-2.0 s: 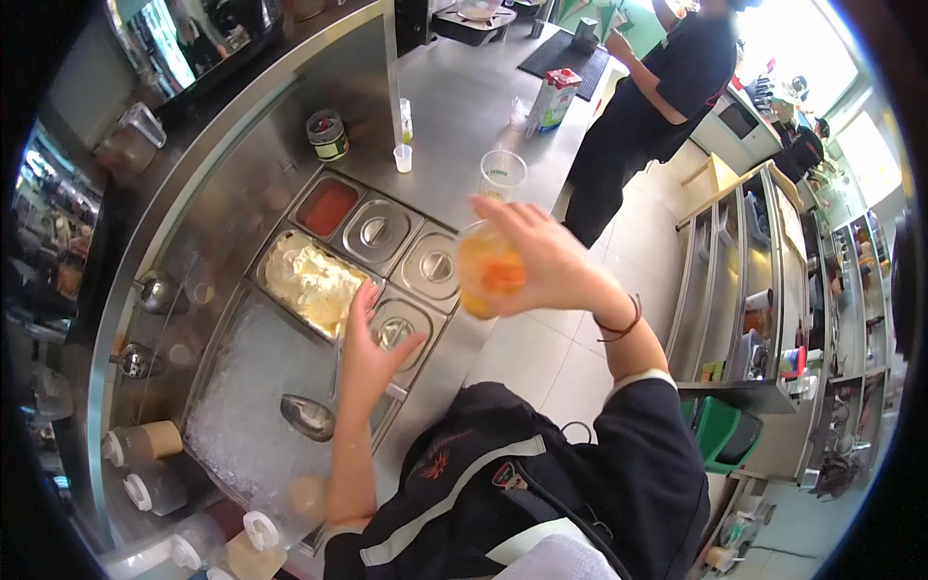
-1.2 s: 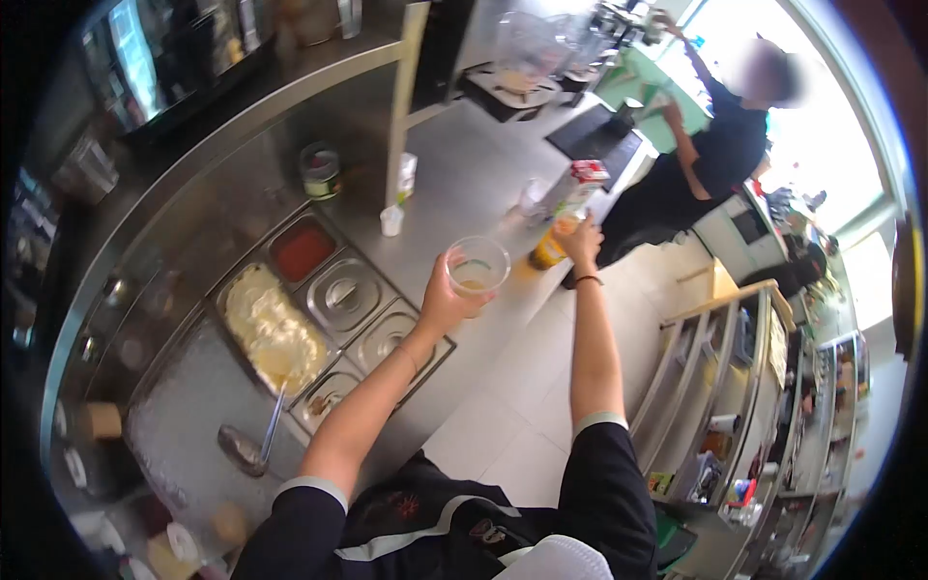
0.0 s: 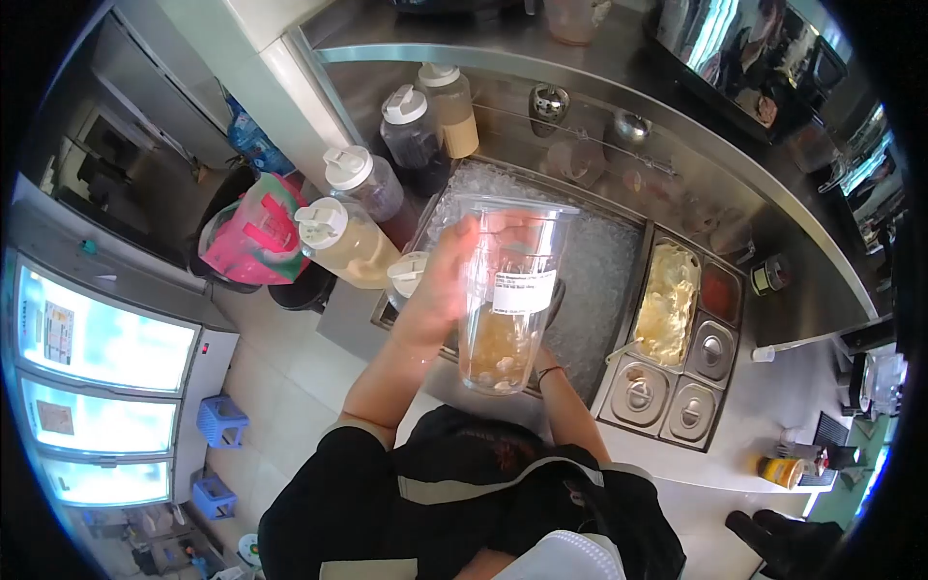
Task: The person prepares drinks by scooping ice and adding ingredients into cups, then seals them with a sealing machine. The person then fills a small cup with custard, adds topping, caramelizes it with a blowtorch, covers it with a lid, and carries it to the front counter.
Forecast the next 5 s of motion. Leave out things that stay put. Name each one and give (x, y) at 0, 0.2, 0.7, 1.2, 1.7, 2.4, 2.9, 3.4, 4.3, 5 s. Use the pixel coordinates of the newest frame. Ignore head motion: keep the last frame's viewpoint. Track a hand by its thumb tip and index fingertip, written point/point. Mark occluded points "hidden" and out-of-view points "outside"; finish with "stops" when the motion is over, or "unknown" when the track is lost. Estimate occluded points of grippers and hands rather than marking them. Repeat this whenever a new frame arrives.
labelled clear cup with orange syrup and tea: (509, 294) (467, 225) (414, 136) (476, 276) (543, 289) (592, 269) (727, 265) (813, 288) (797, 286) (768, 300)
metal ice scoop: (555, 299) (551, 322) (525, 291) (546, 282) (607, 286) (530, 292) stops
small red-handled spoon: hidden hidden hidden hidden hidden hidden hidden (780, 274) (746, 299) (792, 293)
left hand: (467, 213)/(536, 220) (431, 192)/(516, 198) (400, 200)/(454, 186) (497, 324)/(476, 269) (539, 312)/(535, 260) (534, 256)/(557, 212) (600, 285)/(592, 208) (691, 290)/(685, 218) (736, 299)/(734, 247) (752, 312)/(750, 274)
right hand: (517, 327)/(513, 331) (538, 336)/(532, 347) (520, 287)/(519, 299) (553, 295)/(549, 309) (642, 287)/(658, 307) (683, 302)/(676, 284) (731, 318)/(743, 319) (776, 270)/(783, 272) (744, 304)/(746, 301) (809, 306)/(801, 305)

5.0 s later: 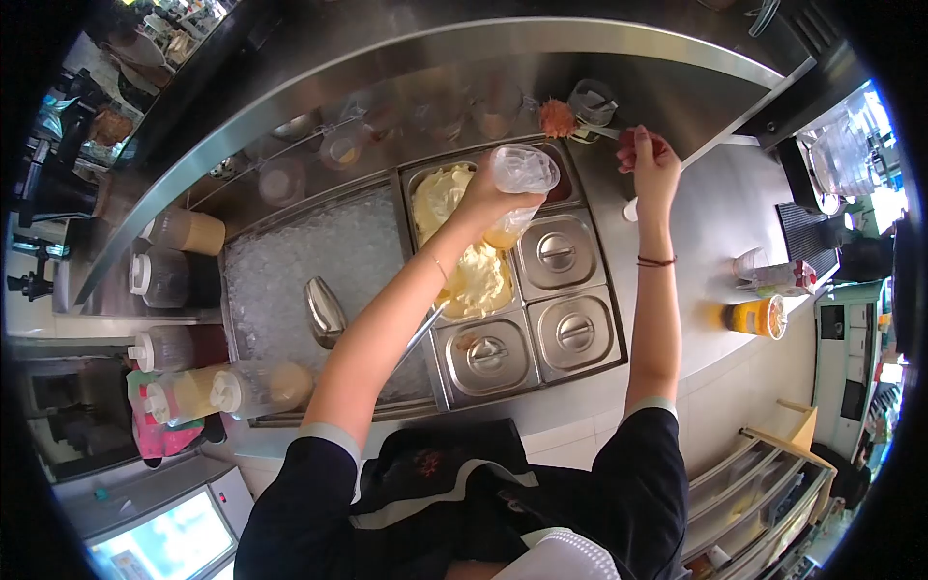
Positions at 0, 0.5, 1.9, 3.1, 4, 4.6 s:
labelled clear cup with orange syrup and tea: (516, 191) (530, 161) (49, 391) hidden hidden hidden
small clear measuring jug: hidden hidden outside (333, 139) (351, 133) (348, 128)
left hand: (540, 201)/(514, 151) (553, 173)/(533, 126) unknown
right hand: (640, 129)/(628, 135) (621, 168)/(618, 149) outside (203, 281)/(213, 212) (238, 255)/(241, 221) (218, 248)/(219, 236)

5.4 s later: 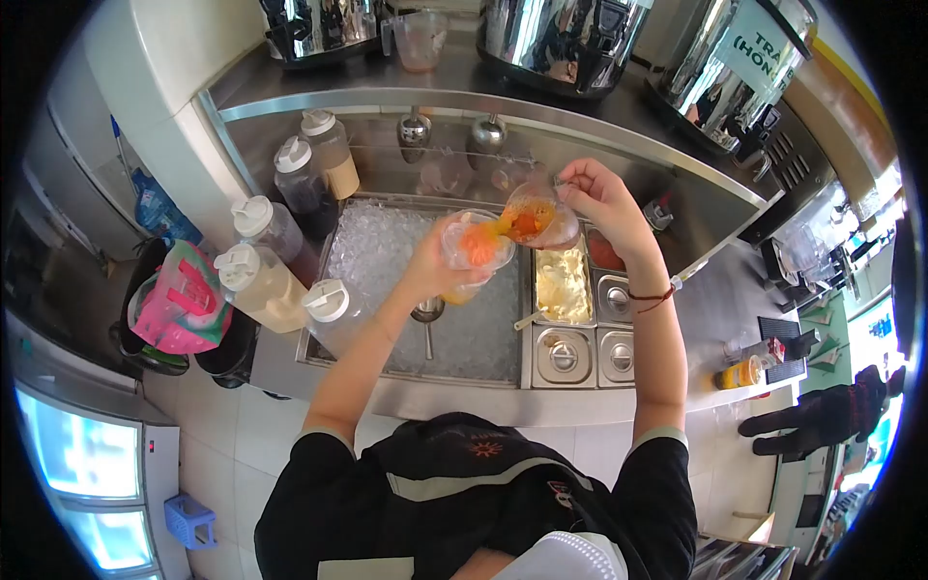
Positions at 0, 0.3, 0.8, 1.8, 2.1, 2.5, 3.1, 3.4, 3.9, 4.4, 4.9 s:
clear cup of orange iced tea with dark bottom: (740, 374) (740, 374) (740, 374) (740, 374) (740, 374) (740, 374) (754, 378) (796, 398) (859, 371) (877, 299) (858, 289)
labelled clear cup with orange syrup and tea: (474, 252) (480, 259) (489, 261) (505, 247) (524, 294) (685, 372) (813, 364) (849, 341) (874, 293) (867, 278) (857, 274)
small clear measuring jug: (541, 216) (549, 222) (544, 212) (630, 94) (625, 89) (757, 162) (757, 162) hidden hidden hidden hidden
left hand: (485, 277)/(468, 218) (493, 283)/(480, 223) (503, 285)/(493, 223) (504, 282)/(513, 196) (531, 339)/(536, 252) (697, 408)/(707, 342) (822, 387)/(823, 342) (857, 348)/(859, 318) (884, 290)/(885, 287) (874, 276)/(873, 270) (863, 275)/(862, 263)
right hand: (564, 192)/(561, 178) (557, 198)/(553, 180) (546, 209)/(543, 184) (652, 84)/(664, 82) (673, 116)/(691, 107) (751, 358)/(775, 355) (752, 375)/(772, 364) (795, 396)/(807, 381) (858, 370)/(869, 361) (881, 286)/(889, 281) (861, 273)/(870, 270)

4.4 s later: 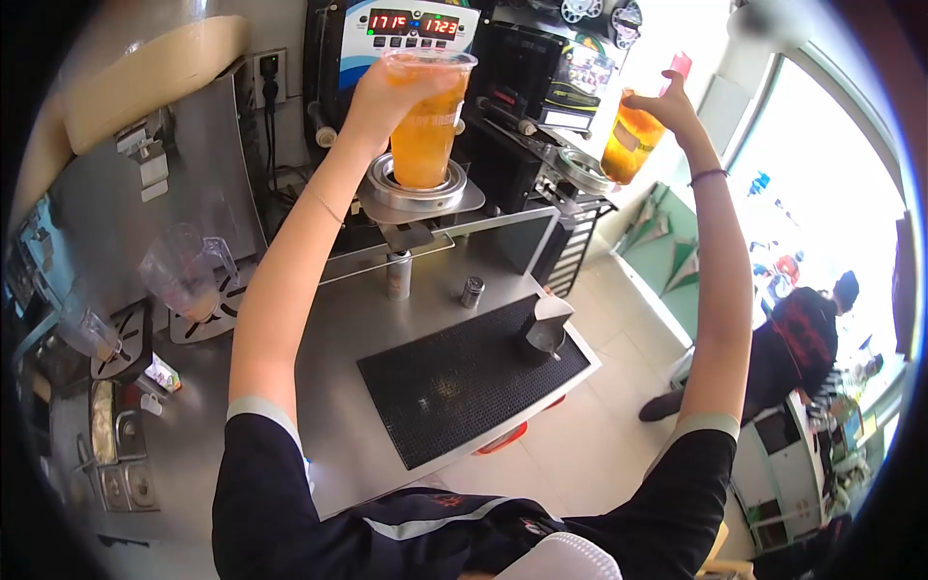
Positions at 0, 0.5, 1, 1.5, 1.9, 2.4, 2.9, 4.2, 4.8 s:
clear cup of orange iced tea with dark bottom: (634, 139) (587, 164) (583, 178) (587, 212) (587, 212) hidden hidden hidden hidden
labelled clear cup with orange syrup and tea: (426, 119) (426, 144) (415, 186) (407, 205) (407, 205) hidden hidden hidden hidden
left hand: (455, 80)/(456, 73) (445, 123)/(437, 102) (431, 191)/(389, 156) outside unknown
right hand: (627, 100)/(662, 74) (578, 128)/(612, 107) (590, 158)/(638, 140) (491, 515)/(493, 512) outside unknown

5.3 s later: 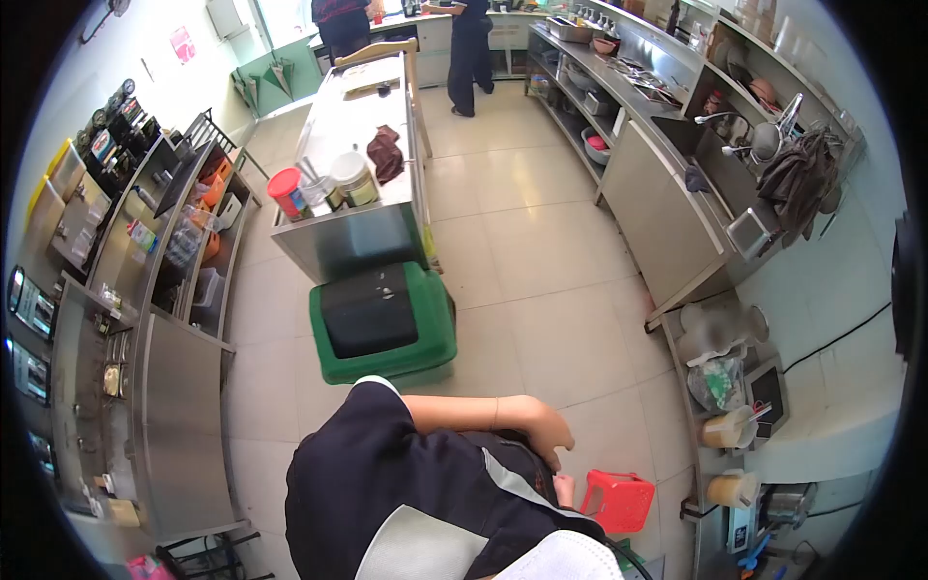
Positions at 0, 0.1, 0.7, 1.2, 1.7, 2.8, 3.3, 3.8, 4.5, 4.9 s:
clear cup with black pearls: (384, 90) (384, 90) (384, 90) (384, 90) (384, 90) (384, 90) (384, 90) (384, 90) (383, 78) (417, 67)
white order sticker: hidden hidden hidden hidden hidden hidden hidden (368, 74) (381, 67) (416, 54)
left hand: (553, 470)/(563, 448) (574, 445)/(575, 423) (687, 422)/(689, 406) (740, 411)/(734, 398) (752, 388)/(745, 373) (601, 190)/(585, 189) (492, 103)/(479, 107) (358, 74)/(359, 80) (377, 65)/(377, 68) (413, 55)/(411, 54)
right hand: (550, 476)/(553, 476) (558, 476)/(560, 476) (661, 467)/(659, 470) (682, 451)/(681, 454) (691, 433)/(690, 438) (601, 253)/(605, 260) (522, 158)/(524, 160) (402, 73)/(399, 67) (387, 64)/(385, 49) (425, 52)/(422, 36)

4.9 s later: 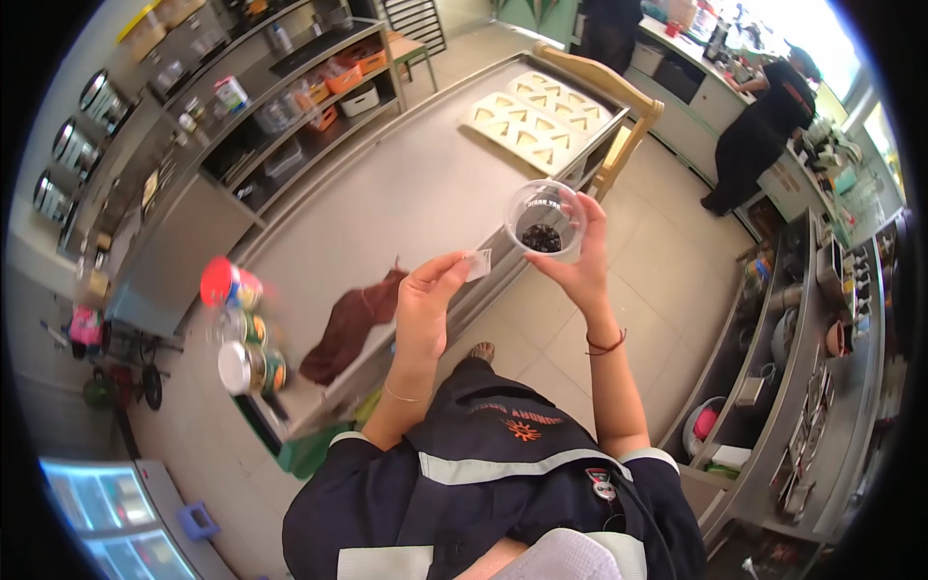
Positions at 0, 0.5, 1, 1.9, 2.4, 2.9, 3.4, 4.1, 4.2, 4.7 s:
clear cup with black pearls: (545, 222) (439, 421) (213, 517) (122, 428) (101, 299) (124, 211) (139, 166) (149, 146) (148, 148) (145, 153)
white order sticker: (477, 264) (305, 490) (185, 568) (104, 421) (87, 302) (111, 210) (129, 163) (142, 140) (141, 142) hidden
left hand: (460, 266)/(466, 254) (314, 529)/(300, 483) outside/(190, 565) (111, 437)/(112, 423) (87, 311)/(90, 301) (112, 212)/(114, 209) (130, 164)/(130, 164) (144, 141)/(143, 142) stops
right hand: (531, 252)/(580, 194) (447, 469)/(366, 405) (171, 530)/(158, 518) (102, 419)/(98, 398) (123, 310)/(127, 305) (159, 192)/(165, 189) (156, 136)/(160, 134) (168, 77)/(174, 64) stops

